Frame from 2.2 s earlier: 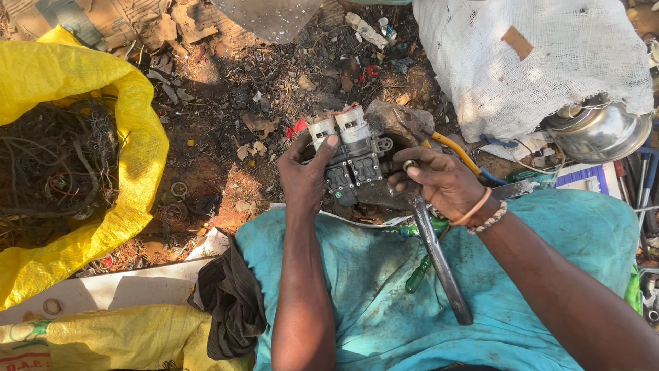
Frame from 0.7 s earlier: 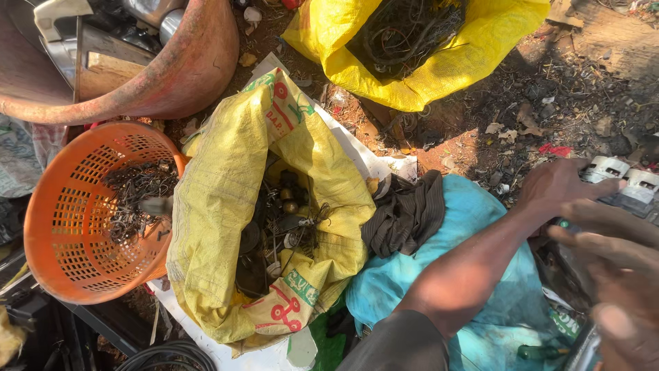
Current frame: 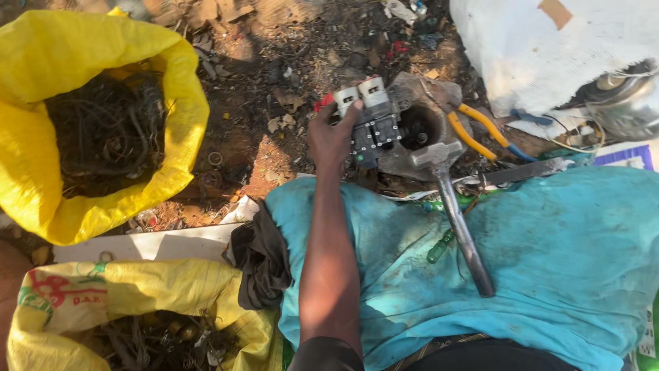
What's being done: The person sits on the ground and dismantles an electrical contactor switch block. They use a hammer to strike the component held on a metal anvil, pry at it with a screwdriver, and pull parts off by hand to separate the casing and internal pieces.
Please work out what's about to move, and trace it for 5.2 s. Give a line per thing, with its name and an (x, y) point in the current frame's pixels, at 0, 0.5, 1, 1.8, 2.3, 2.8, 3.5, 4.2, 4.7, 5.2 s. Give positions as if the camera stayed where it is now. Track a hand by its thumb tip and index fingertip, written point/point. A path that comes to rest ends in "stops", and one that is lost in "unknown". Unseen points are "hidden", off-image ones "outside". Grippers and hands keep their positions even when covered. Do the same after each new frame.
black contactor block with two white cylinders: (369, 118) (348, 127) (353, 133) (349, 128) (344, 126) (363, 131) (415, 133) (417, 131) stops
steel hammer: (457, 216) (457, 216) (457, 216) (457, 216) (457, 216) (452, 219) (508, 210) (505, 181) (518, 180) (532, 178)
yellow-handled pliers: (461, 117) (461, 117) (461, 117) (507, 139) (526, 160) (542, 131) stops
left hand: (361, 102)/(333, 104) (340, 109)/(317, 112) (332, 122)/(320, 115) (341, 125)/(318, 112) (342, 132)/(319, 117) (350, 123)/(336, 110) (390, 128)/(383, 110) (391, 127)/(385, 111) stops
right hand: (237, 146)/(243, 83) (411, 140)/(397, 63) (456, 134)/(493, 79) (510, 148)/(517, 133) (553, 153)/(544, 138) (423, 227)/(427, 216) (473, 224)/(478, 197) (470, 196)/(471, 170) (485, 200)/(485, 173) (496, 198)/(494, 180)

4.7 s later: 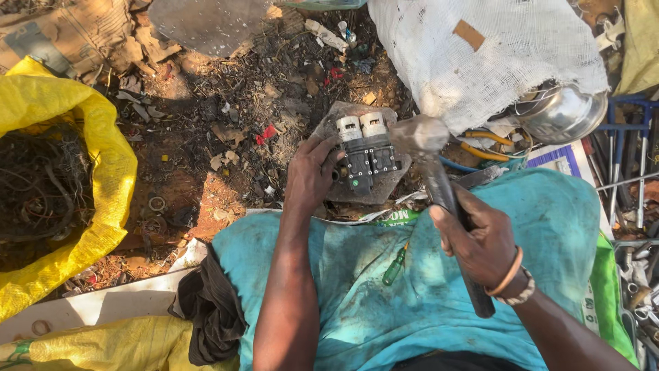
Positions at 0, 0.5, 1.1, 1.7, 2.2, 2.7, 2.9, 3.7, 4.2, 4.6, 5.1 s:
black contactor block with two white cylinders: (367, 149) (368, 150) (366, 152) (364, 155) (362, 156) (365, 163) (365, 163) (370, 163) (368, 174) (370, 180) (368, 188)
steel hammer: (446, 206) (458, 201) (446, 229) (437, 239) (421, 225) (426, 211) (421, 218) (423, 234) (430, 242) (417, 233) (432, 230)
left hand: (340, 154)/(334, 138) (341, 153)/(335, 139) (340, 152)/(334, 137) (344, 155)/(337, 140) (343, 154)/(336, 138) (349, 157)/(345, 143) (348, 155)/(343, 141) (351, 153)/(348, 140) (353, 154)/(353, 145) (341, 162)/(334, 167) (340, 178)/(336, 166)
right hand: (432, 215)/(430, 188) (441, 212)/(439, 194) (434, 233)/(434, 208) (420, 245)/(421, 218) (409, 228)/(408, 207) (414, 217)/(413, 198) (409, 218)/(407, 211) (407, 234)/(407, 208) (414, 248)/(416, 218) (404, 244)/(404, 216) (414, 238)/(413, 211)

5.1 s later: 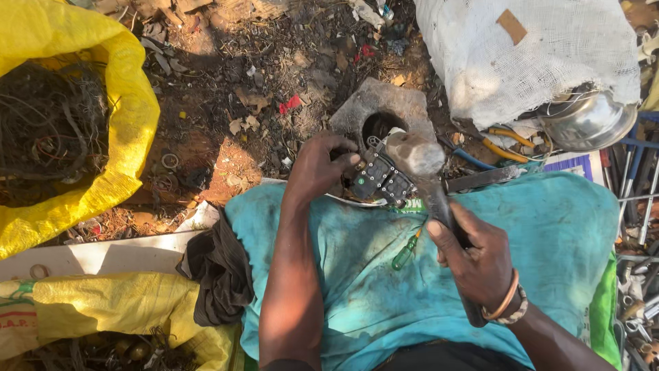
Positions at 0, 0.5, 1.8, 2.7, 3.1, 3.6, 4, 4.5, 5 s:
steel hammer: (443, 222) (464, 218) (432, 244) (433, 244) (418, 252) stops
small green screwdriver with yellow shaft: (412, 243) (412, 243) hidden (367, 247) (441, 158) (434, 170) (428, 173) (453, 175) (465, 159)
left hand: (355, 160)/(352, 148) (358, 168)/(360, 147) (355, 255)/(344, 235) (310, 267)/(294, 248) (392, 177)/(380, 163) (392, 194)/(386, 176) (390, 195)/(384, 180) (399, 214)/(398, 191) (383, 218)/(378, 198)
right hand: (427, 227)/(428, 201) (459, 210)/(450, 205) (422, 293)/(426, 274) (416, 293)/(424, 267) (558, 181)/(562, 176) (462, 190)/(464, 162) (452, 174)/(449, 158) (467, 162)/(466, 150) (482, 169)/(479, 152)

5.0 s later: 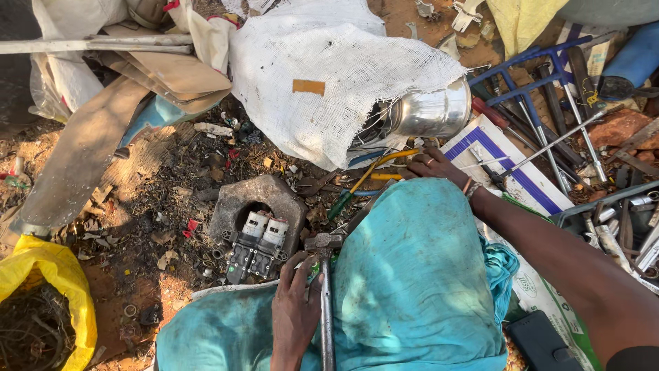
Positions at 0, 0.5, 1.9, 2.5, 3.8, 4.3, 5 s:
black contactor block with two white cylinders: (257, 246) (264, 241) (277, 231) (278, 221) stops
large green-handled screwdriver: hidden (487, 97) (353, 215) (356, 191) (344, 202) (349, 202) (332, 208)
left hand: (317, 276)/(308, 259) (286, 263)/(242, 231) (332, 247)/(327, 226) (326, 236)/(288, 196) (324, 241)/(286, 199) (323, 243)/(282, 200) (317, 237)/(283, 196)
right hand: (409, 178)/(396, 165) (477, 121)/(479, 96) (384, 229)/(356, 205) (355, 201)/(379, 182) (345, 209)/(363, 196) (371, 208)/(378, 196) (350, 199)/(344, 186)

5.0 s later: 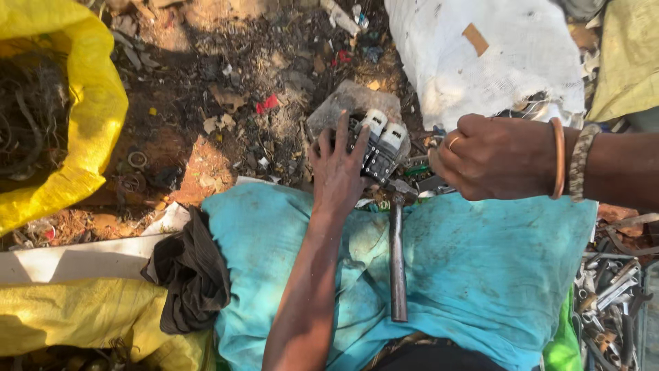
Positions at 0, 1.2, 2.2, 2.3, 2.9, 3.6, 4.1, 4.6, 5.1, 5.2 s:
steel hammer: (397, 249) (397, 249) (397, 249) (397, 249) (381, 239) (385, 247) stops
large green-handled screwdriver: (437, 162) (454, 145) (436, 135) (438, 137) (430, 143) (429, 148) (438, 145) (429, 153) (427, 146) (423, 151)
left hand: (366, 184)/(365, 128) (365, 189)/(362, 127) (370, 185)/(383, 159) (429, 200)/(434, 183) (447, 234)/(429, 232) (389, 166)/(393, 154) (390, 166)/(391, 152) (391, 171)/(392, 157) (388, 181)/(384, 153) (385, 183)/(382, 153)
right hand: (467, 162)/(465, 148) (452, 154)/(476, 139) (445, 146)/(450, 103) (438, 147)/(450, 101) (431, 151)/(457, 130) (444, 159)/(435, 133) (448, 148)/(443, 129) (442, 166)/(423, 143) (404, 158)/(421, 132) (405, 158)/(417, 131)

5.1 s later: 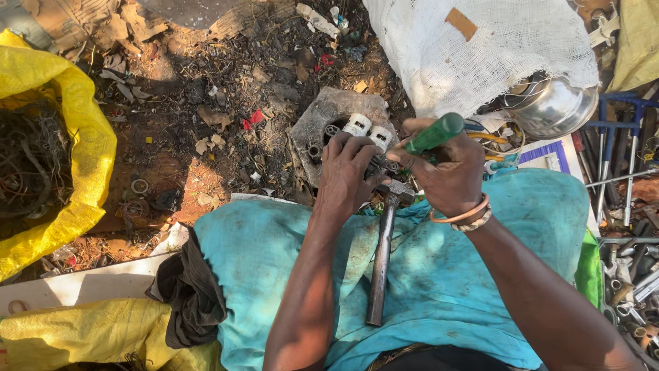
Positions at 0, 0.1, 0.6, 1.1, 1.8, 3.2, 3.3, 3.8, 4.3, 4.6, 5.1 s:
large green-handled screwdriver: (417, 144) (413, 150) (427, 148) (461, 128) (491, 172) (436, 153) (436, 152) (439, 152) (438, 146) (448, 140) (461, 164)
left hand: (386, 181)/(378, 153) (383, 183)/(376, 154) (379, 177)/(374, 162) (380, 173)/(374, 161) (384, 165)/(374, 157) (366, 188)/(383, 161) (365, 188)/(384, 163) (369, 189)/(386, 165) (369, 184)/(381, 144) (390, 181)/(379, 130) (393, 188)/(382, 136)
right hand: (395, 158)/(409, 130) (396, 158)/(406, 130) (396, 163)/(399, 146) (418, 152)/(424, 132) (451, 191)/(457, 173) (421, 159)/(447, 137) (421, 159)/(447, 136) (424, 159)/(450, 134) (426, 152)/(445, 117) (463, 145)/(501, 136) (470, 166)/(479, 161)

